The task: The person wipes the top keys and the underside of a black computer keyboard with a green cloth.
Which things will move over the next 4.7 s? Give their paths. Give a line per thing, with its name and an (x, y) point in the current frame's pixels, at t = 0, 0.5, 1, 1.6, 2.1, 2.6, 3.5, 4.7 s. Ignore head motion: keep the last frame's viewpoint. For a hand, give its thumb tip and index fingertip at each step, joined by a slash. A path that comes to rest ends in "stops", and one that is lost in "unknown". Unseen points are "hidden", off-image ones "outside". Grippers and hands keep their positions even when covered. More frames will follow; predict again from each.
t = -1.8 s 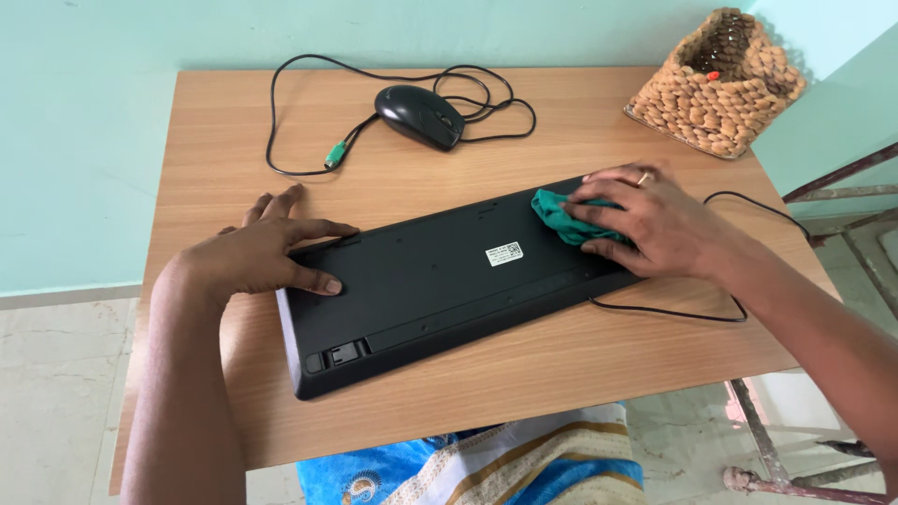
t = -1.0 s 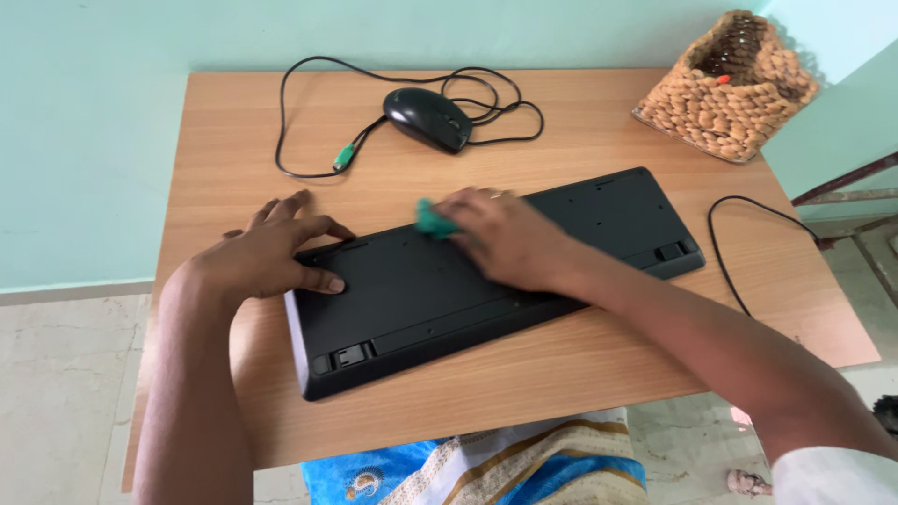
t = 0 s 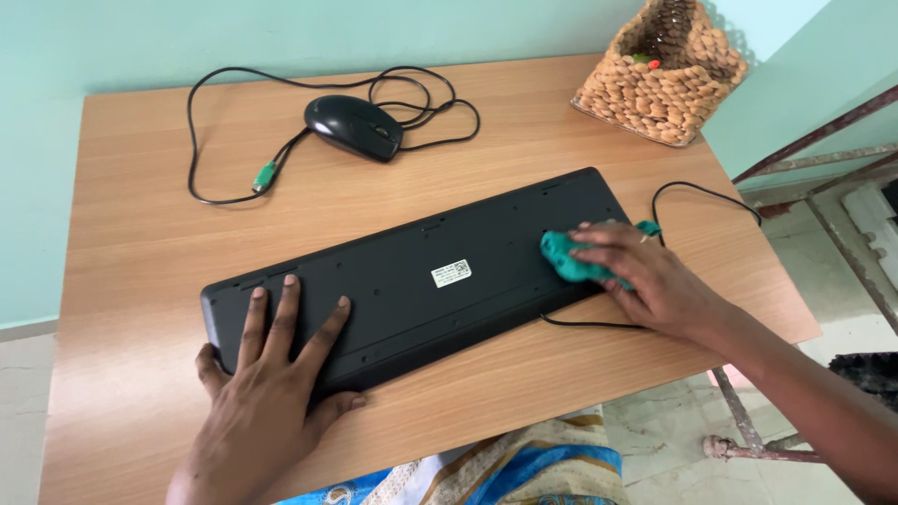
black computer keyboard: (427, 285) (410, 296) (393, 276) (426, 263) (430, 264) (424, 261) stops
green cloth: (578, 255) (319, 374) (219, 297) (218, 259) (328, 204) (564, 189) (303, 254) (489, 192)
left hand: (368, 395)/(347, 299) (186, 397)/(171, 288) (248, 375)/(162, 304) (311, 348)/(276, 295) (306, 341)/(287, 292) (301, 343)/(284, 297) (299, 348)/(276, 300) (296, 350)/(275, 307)
right hand: (596, 279)/(572, 251) (356, 398)/(294, 391) (246, 322)/(189, 307) (246, 268)/(192, 257) (333, 222)/(324, 189) (565, 202)/(569, 171) (310, 292)/(286, 245) (498, 207)/(494, 183)

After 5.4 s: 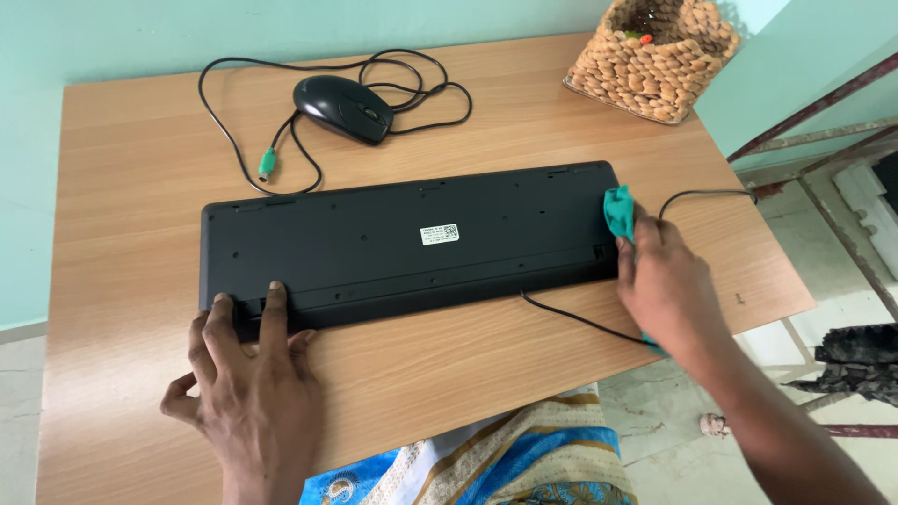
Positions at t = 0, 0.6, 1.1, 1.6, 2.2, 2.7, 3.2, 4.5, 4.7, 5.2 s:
black computer keyboard: (420, 247) (421, 246) (424, 246) (421, 248) (409, 255) (400, 251) (419, 251) stops
green cloth: (622, 217) (456, 282) (662, 243) (449, 196) (225, 275) (298, 326) (528, 282) (220, 225) (293, 204) (541, 156)
left hand: (295, 332)/(276, 299) (297, 336)/(278, 296) (288, 341)/(282, 295) (284, 342)/(278, 294) (126, 393)/(101, 315) (221, 349)/(230, 297) (272, 337)/(261, 310) (298, 338)/(264, 315) (298, 337)/(264, 313) (299, 340)/(269, 319)
right hand: (620, 244)/(633, 206) (488, 300)/(444, 292) (688, 247)/(651, 242) (465, 232)/(440, 182) (253, 307)/(183, 274) (329, 352)/(279, 354) (566, 306)/(530, 309) (239, 249)/(197, 216) (303, 230)/(282, 190) (537, 175)/(545, 139)

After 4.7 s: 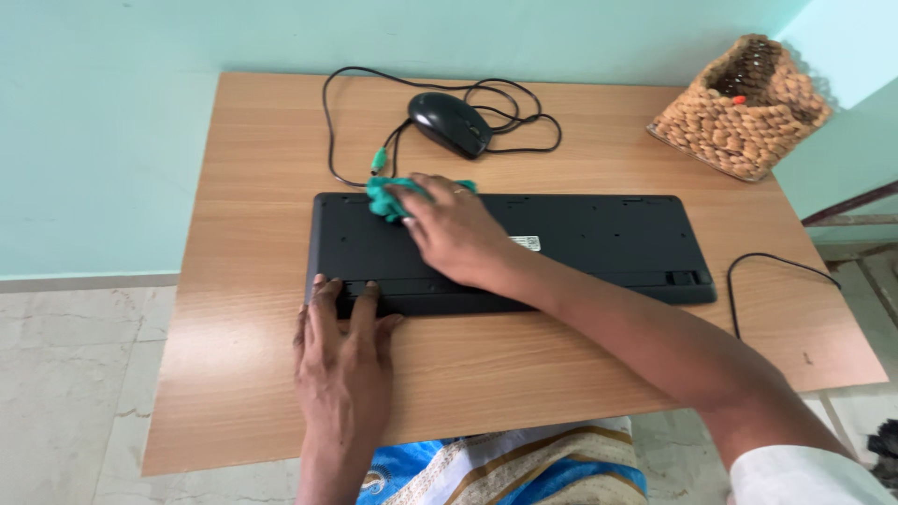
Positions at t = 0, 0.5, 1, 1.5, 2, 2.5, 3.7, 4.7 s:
green cloth: (398, 196) (628, 186) (508, 230) (340, 202) (589, 208) (659, 246) (370, 301) (479, 238)
left hand: (395, 314)/(368, 288) (393, 318)/(369, 295) (397, 316)/(369, 285) (404, 318)/(370, 289) (402, 316)/(370, 291) (401, 319)/(369, 291) (360, 336)/(288, 267) (379, 326)/(333, 280)
right hand: (402, 221)/(391, 183) (623, 203)/(633, 171) (505, 275)/(496, 223) (366, 217)/(342, 185) (607, 231)/(607, 203) (663, 283)/(675, 243) (414, 331)/(356, 301) (488, 276)/(479, 227)

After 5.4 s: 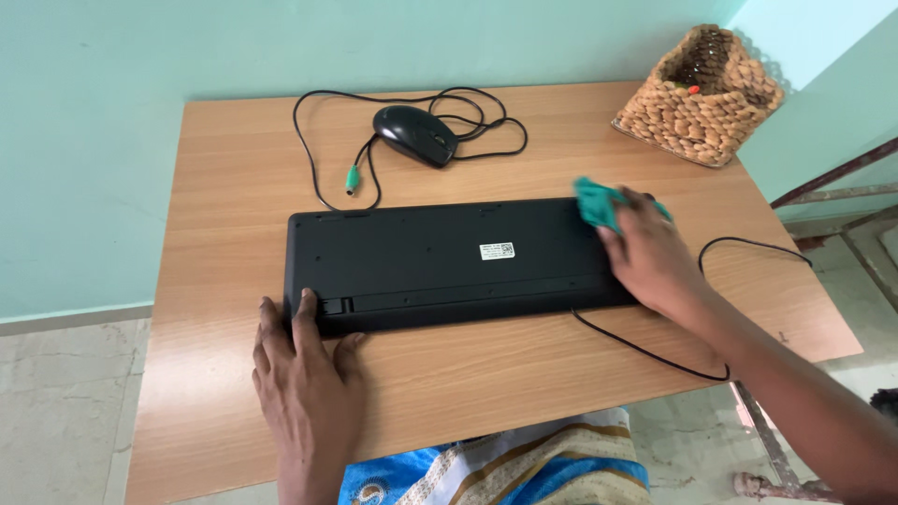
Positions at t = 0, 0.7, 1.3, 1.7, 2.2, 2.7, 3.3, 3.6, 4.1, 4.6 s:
black computer keyboard: (483, 262) (481, 257) (454, 169) (456, 153) (458, 156) (453, 160) (449, 159) (455, 163) (456, 155) (454, 150)
green cloth: (603, 205) (693, 226) (649, 71) (304, 140) (387, 146) (522, 120) (650, 85) (592, 121) (512, 148) (316, 236)
left hand: (356, 332)/(303, 293) (340, 332)/(270, 301) (295, 166)/(244, 165) (289, 191)/(249, 151) (288, 191)/(255, 159) (288, 191)/(255, 164) (291, 191)/(261, 167) (292, 192)/(262, 169) (272, 185)/(261, 170) (237, 185)/(257, 170)
right hand: (603, 229)/(614, 195) (693, 221)/(696, 207) (654, 54)/(669, 46) (354, 170)/(311, 116) (408, 168)/(376, 117) (551, 147)/(527, 103) (614, 135)/(665, 78) (589, 167)/(601, 114) (512, 195)/(514, 149) (351, 269)/(317, 258)

